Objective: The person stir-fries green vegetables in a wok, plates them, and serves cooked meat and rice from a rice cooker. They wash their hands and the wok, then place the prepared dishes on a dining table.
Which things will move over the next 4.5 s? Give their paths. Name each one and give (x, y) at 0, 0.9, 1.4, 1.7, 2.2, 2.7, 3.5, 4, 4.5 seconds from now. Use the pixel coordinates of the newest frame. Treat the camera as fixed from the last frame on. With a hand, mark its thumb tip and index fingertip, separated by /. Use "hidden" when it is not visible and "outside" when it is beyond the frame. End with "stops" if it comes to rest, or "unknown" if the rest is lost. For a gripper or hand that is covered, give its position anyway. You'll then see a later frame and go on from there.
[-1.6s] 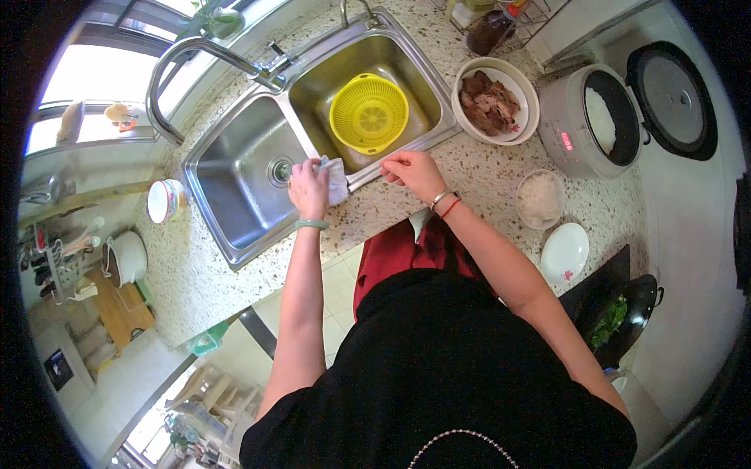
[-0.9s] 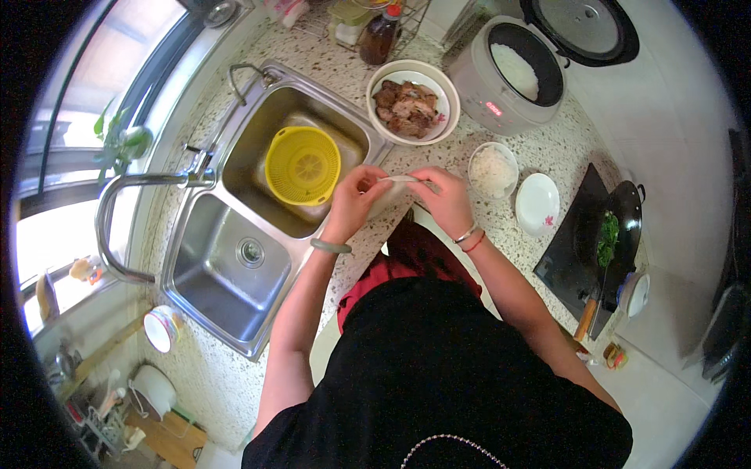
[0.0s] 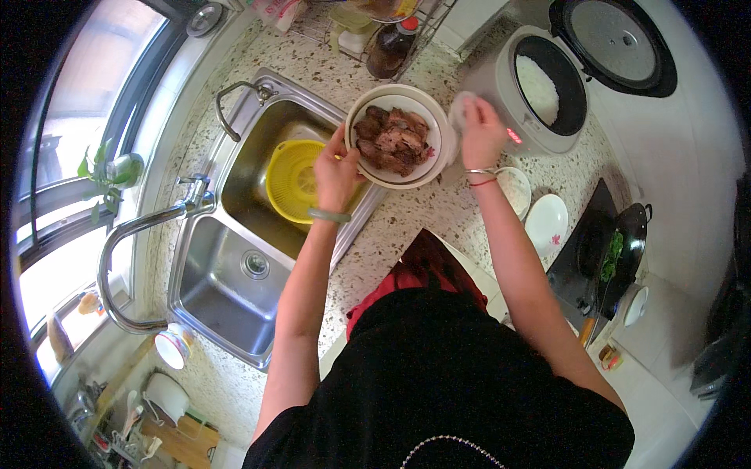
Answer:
grey dish cloth: (461, 117) (460, 119) (459, 119) (459, 119) (458, 118) (483, 159) (334, 307) (291, 339) (293, 351)
white plate of cooked meat: (397, 140) (395, 138) (405, 144) (406, 143) (414, 131) (428, 145) (283, 355) (254, 374) (246, 378)
left hand: (356, 151)/(346, 125) (361, 152)/(347, 132) (362, 147)/(351, 129) (354, 140)/(349, 129) (346, 141)/(356, 139) (361, 172)/(370, 162) (270, 378)/(270, 373) (250, 392)/(249, 388) (244, 395)/(236, 393)
right hand: (468, 103)/(466, 105) (413, 108)/(412, 98) (426, 111)/(421, 105) (427, 109)/(431, 105) (456, 109)/(463, 109) (484, 135)/(490, 138) (290, 330)/(296, 324) (253, 356)/(255, 351) (255, 341)/(261, 335)

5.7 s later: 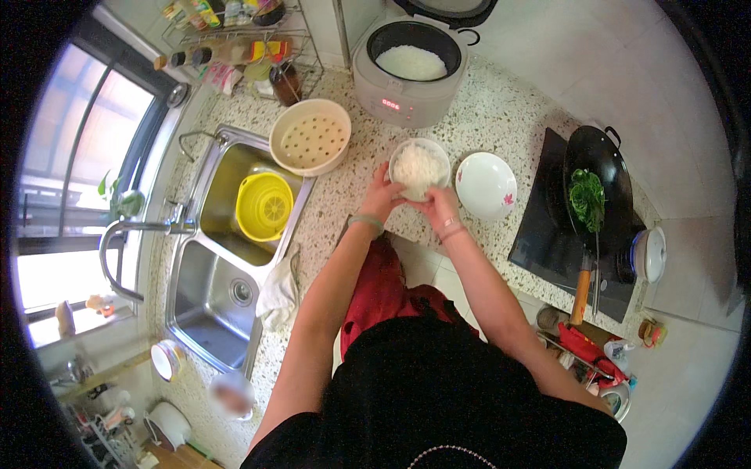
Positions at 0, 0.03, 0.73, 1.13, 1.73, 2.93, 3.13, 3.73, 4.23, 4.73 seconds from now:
small white rice bowl: (419, 169) (421, 170) (401, 34) (403, 35) (371, 27) (381, 63) (359, 53) (398, 151) (403, 175) (402, 179)
clump of cooked white rice: (418, 168) (418, 168) (409, 35) (421, 35) (411, 58) (415, 54) (420, 65) (408, 70) (416, 72) (416, 72)
left hand: (402, 182)/(391, 161) (403, 184)/(394, 162) (393, 45)/(381, 37) (406, 45)/(386, 24) (365, 32)/(349, 20) (353, 66)/(358, 62) (335, 60)/(339, 55) (367, 151)/(375, 142) (378, 171)/(383, 161) (377, 175)/(379, 163)
right hand: (427, 189)/(427, 175) (428, 190)/(427, 176) (404, 55)/(417, 16) (409, 48)/(424, 29) (415, 66)/(410, 45) (418, 59)/(424, 48) (418, 54)/(423, 46) (412, 69)/(414, 63) (421, 59)/(421, 53) (426, 51)/(422, 49)

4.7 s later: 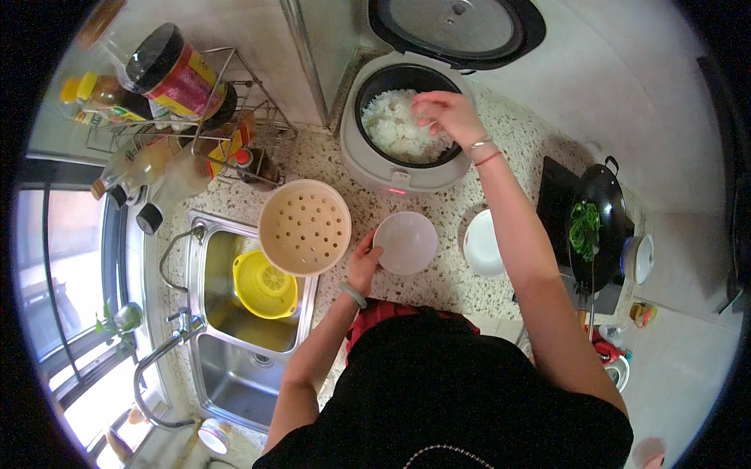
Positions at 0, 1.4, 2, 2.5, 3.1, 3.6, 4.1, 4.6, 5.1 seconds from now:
rice cooker lid: (456, 28) (461, 42) (412, 110) (411, 111) (407, 120) stops
chrome faucet handle: (175, 317) (175, 317) (175, 317) (175, 317) (175, 317) (175, 317) (185, 290) (178, 323) (178, 323)
left hand: (381, 248)/(378, 229) (457, 33)/(453, 16) (394, 171)/(395, 137) (394, 171)/(385, 139) (280, 335)/(283, 309) (223, 393)/(216, 380) (219, 386)/(214, 375) (232, 392)/(222, 381) (237, 366)/(230, 358)
right hand: (425, 107)/(417, 99) (550, 46)/(542, 37) (438, 128)/(427, 123) (432, 155)/(422, 150) (295, 316)/(289, 317) (197, 344)/(208, 350) (176, 286)/(183, 294) (222, 374)/(227, 370) (224, 368)/(229, 374)

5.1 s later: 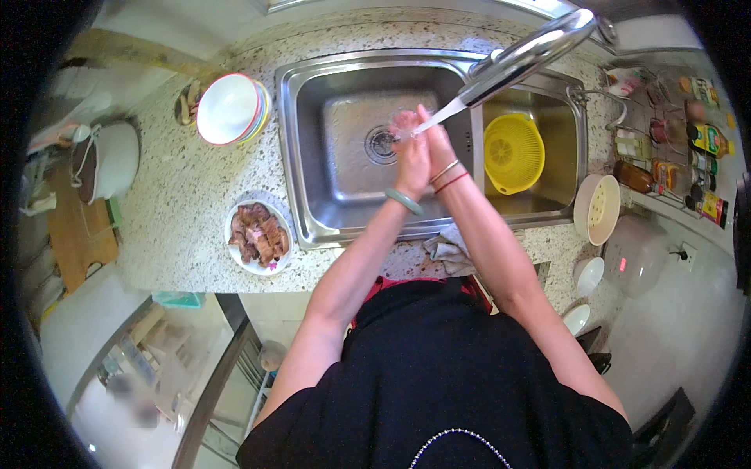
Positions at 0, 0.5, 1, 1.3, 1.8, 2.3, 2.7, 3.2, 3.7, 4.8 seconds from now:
grey dish cloth: (448, 250) (448, 250) (448, 250) (448, 250) (460, 237) (463, 238) (483, 277) (504, 294) stops
chrome faucet handle: (495, 55) (495, 55) (532, 69) stops
left hand: (418, 131)/(415, 114) (410, 140)/(403, 128) (400, 130)/(372, 132) (388, 130)/(391, 132) (464, 218)/(477, 190) (449, 243)/(460, 224) (504, 261)/(506, 238) (564, 379)/(571, 362) (562, 381)/(562, 377) (567, 380)/(569, 375)
right hand: (419, 113)/(403, 119) (433, 131)/(431, 125) (536, 67)/(546, 71) (546, 68)/(543, 60) (464, 240)/(487, 217) (475, 253)/(484, 238) (516, 275)/(519, 252) (556, 404)/(560, 405) (534, 413)/(541, 413) (544, 413)/(545, 411)

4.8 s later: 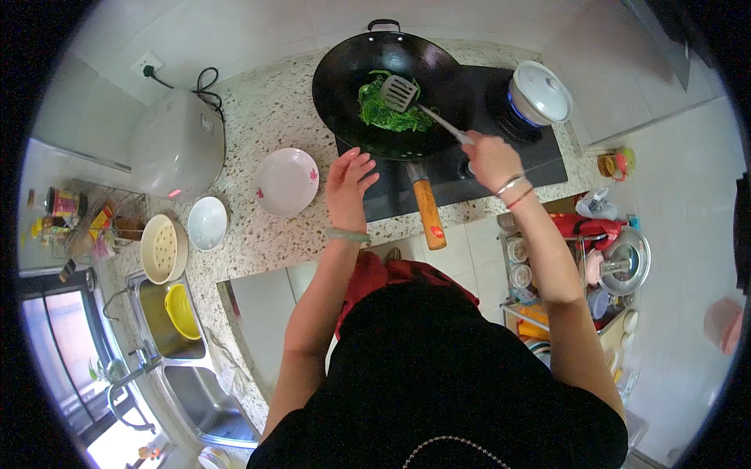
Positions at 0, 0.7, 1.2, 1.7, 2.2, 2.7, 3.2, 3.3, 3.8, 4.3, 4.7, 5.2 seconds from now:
white dish with pink flowers: (286, 182) (288, 182) (283, 181) (240, 200) (236, 186) (172, 284) (211, 172) (251, 138) (322, 118) (338, 117) (378, 96) (391, 82)
slotted metal spatula: (437, 118) (438, 112) (455, 106) (465, 103) (420, 119) (430, 125) (431, 128) (428, 130) (454, 119) (471, 105) (488, 81) (465, 119)
stir-fried green vegetables: (392, 106) (375, 100) (371, 101) (371, 101) (358, 99) (362, 106) (371, 103) (369, 104) (397, 83) (402, 65) (398, 22) (383, 75)
left hand: (355, 160)/(356, 149) (302, 203)/(304, 205) (290, 207)/(278, 207) (253, 233)/(242, 233) (242, 228)/(236, 222) (198, 300)/(194, 289) (213, 222)/(209, 207) (237, 187)/(235, 173) (299, 139)/(299, 132) (316, 129)/(311, 122) (354, 105)/(353, 101) (360, 98)/(365, 91)
right hand: (472, 147)/(475, 140) (475, 129)/(475, 122) (491, 126)/(491, 119) (504, 125)/(504, 117) (449, 134)/(455, 144) (457, 142)/(463, 149) (456, 147)/(462, 158) (454, 148)/(459, 161) (483, 151)/(483, 165) (506, 141)/(502, 157) (535, 141)/(525, 154) (515, 175)/(517, 179)

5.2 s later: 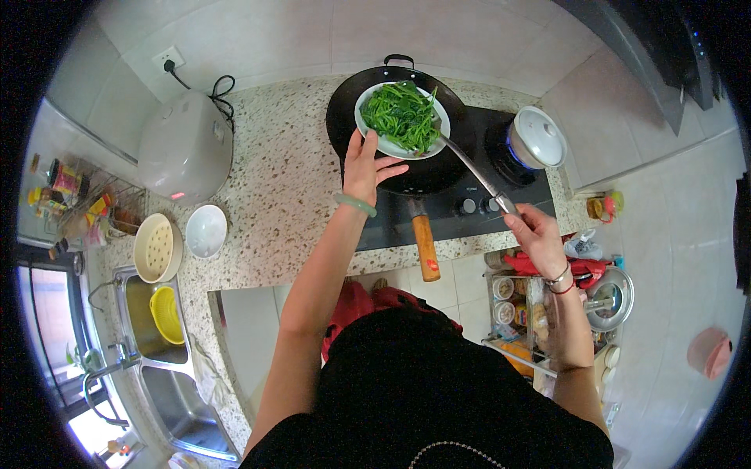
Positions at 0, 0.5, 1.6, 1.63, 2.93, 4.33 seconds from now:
white dish with pink flowers: (402, 120) (398, 130) (396, 130) (396, 130) (391, 135) (319, 139)
slotted metal spatula: (467, 162) (482, 145) (473, 163) (472, 163) (484, 129) (422, 139)
stir-fried green vegetables: (400, 115) (399, 128) (395, 132) (394, 132) (390, 138) (316, 143)
left hand: (373, 131)/(377, 125) (367, 142)/(372, 134) (364, 146)/(370, 137) (364, 146)/(370, 137) (352, 149)/(361, 145) (285, 164)/(291, 153)
right hand: (508, 216)/(510, 220) (542, 202)/(545, 184) (533, 227)/(534, 206) (530, 230)/(532, 210) (536, 202)/(542, 184) (460, 153)/(463, 160)

